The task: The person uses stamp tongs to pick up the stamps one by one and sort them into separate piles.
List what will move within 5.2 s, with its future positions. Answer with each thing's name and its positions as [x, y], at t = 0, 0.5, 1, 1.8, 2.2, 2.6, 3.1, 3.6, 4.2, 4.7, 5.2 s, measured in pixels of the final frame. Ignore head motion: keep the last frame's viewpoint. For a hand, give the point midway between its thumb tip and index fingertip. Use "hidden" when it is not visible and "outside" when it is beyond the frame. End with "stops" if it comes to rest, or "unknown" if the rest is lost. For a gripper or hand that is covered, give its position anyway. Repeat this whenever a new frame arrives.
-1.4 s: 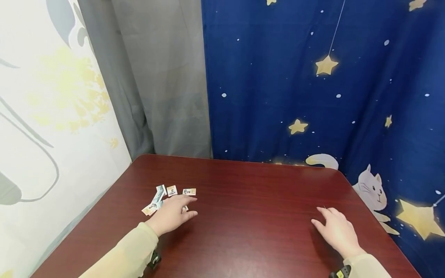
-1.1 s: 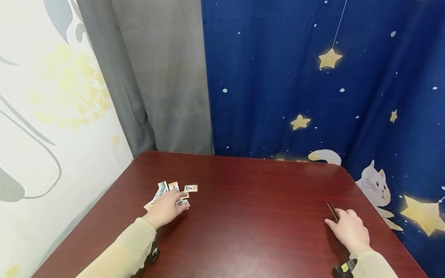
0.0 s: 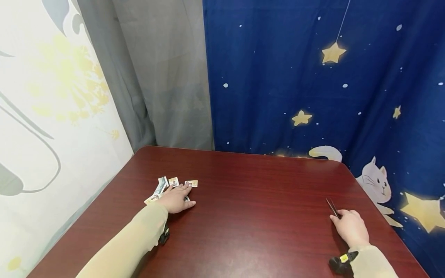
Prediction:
metal stamp tongs: [334, 210] [333, 208] [330, 207] [323, 203] [315, 200] [304, 202] [289, 205] [278, 208] [274, 209] [270, 209] [268, 210]
orange and white stamp: [191, 183] [193, 183] [199, 185] [214, 190] [223, 194] [234, 197] [243, 202] [248, 203] [251, 203] stops
left hand: [189, 195] [193, 192] [198, 195] [212, 200] [222, 204] [233, 209] [240, 213] [246, 216] stops
right hand: [333, 216] [333, 214] [331, 215] [326, 210] [316, 206] [304, 207] [289, 210] [278, 212] [272, 212] [269, 213] [268, 214]

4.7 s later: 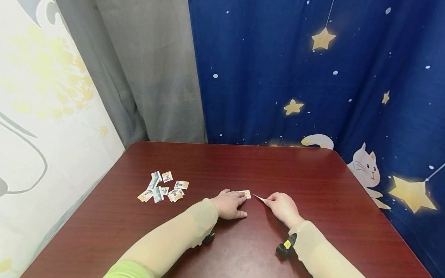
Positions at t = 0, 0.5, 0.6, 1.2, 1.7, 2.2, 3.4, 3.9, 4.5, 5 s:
metal stamp tongs: [263, 199] [261, 200] [261, 200] [260, 201] [260, 202] [260, 202] [255, 196] [254, 195] [257, 198] [255, 199]
right hand: [262, 203] [261, 204] [261, 204] [260, 205] [260, 206] [261, 206] [254, 199] [253, 198] [257, 201] [255, 203]

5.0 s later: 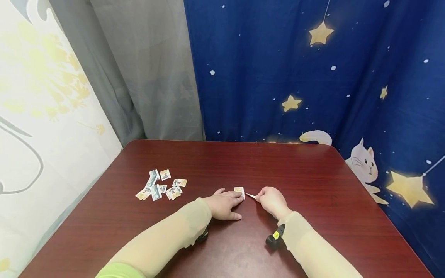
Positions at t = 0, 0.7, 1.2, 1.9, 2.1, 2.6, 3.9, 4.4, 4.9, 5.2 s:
metal stamp tongs: [253, 196] [253, 197] [254, 196] [265, 191] [269, 189] [277, 186] [298, 184] [301, 183] stops
orange and white stamp: hidden [240, 192] [241, 192] [252, 187] [256, 185] [265, 181] [285, 179] stops
orange and white stamp: [179, 182] [179, 182] [179, 182] [179, 182] [179, 182] [179, 182] [182, 183] [186, 183] [193, 185] [198, 186]
right hand: [254, 200] [253, 200] [254, 199] [265, 194] [269, 193] [277, 188] [299, 188] [302, 187] stops

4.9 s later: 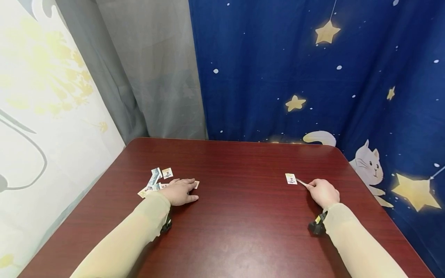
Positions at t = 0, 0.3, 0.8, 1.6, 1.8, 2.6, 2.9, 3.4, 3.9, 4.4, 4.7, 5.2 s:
metal stamp tongs: [305, 184] [307, 183] [295, 184] [272, 188] [269, 189] [261, 193] [257, 194] [252, 196] [251, 196] [249, 197] [249, 197] [253, 196]
orange and white stamp: [195, 185] [200, 186] [209, 188] [220, 189] [223, 190] [234, 193] stops
left hand: [193, 191] [197, 193] [207, 196] [219, 200] [222, 201] [232, 205] stops
right hand: [305, 188] [307, 187] [294, 186] [272, 191] [269, 193] [261, 196] [258, 198] [253, 200] [252, 200] [249, 201] [250, 201] [253, 199]

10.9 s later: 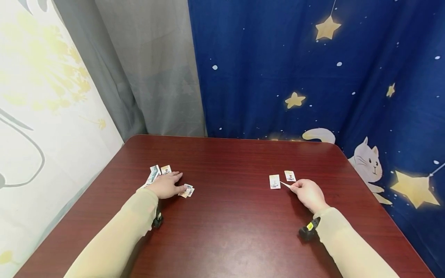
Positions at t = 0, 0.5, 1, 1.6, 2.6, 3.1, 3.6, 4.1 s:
metal stamp tongs: [288, 186] [298, 183] [304, 183] [307, 182] [296, 180] [272, 184] [264, 186] [260, 189]
orange and white stamp: [275, 181] [285, 179] [291, 178] stops
orange and white stamp: [166, 170] [166, 169] hidden hidden [175, 170] [188, 173] [209, 179] [224, 186]
left hand: [180, 181] [171, 178] unknown
right hand: [288, 189] [299, 188] [305, 187] [307, 187] [294, 182] [272, 187] [264, 190] [260, 192]

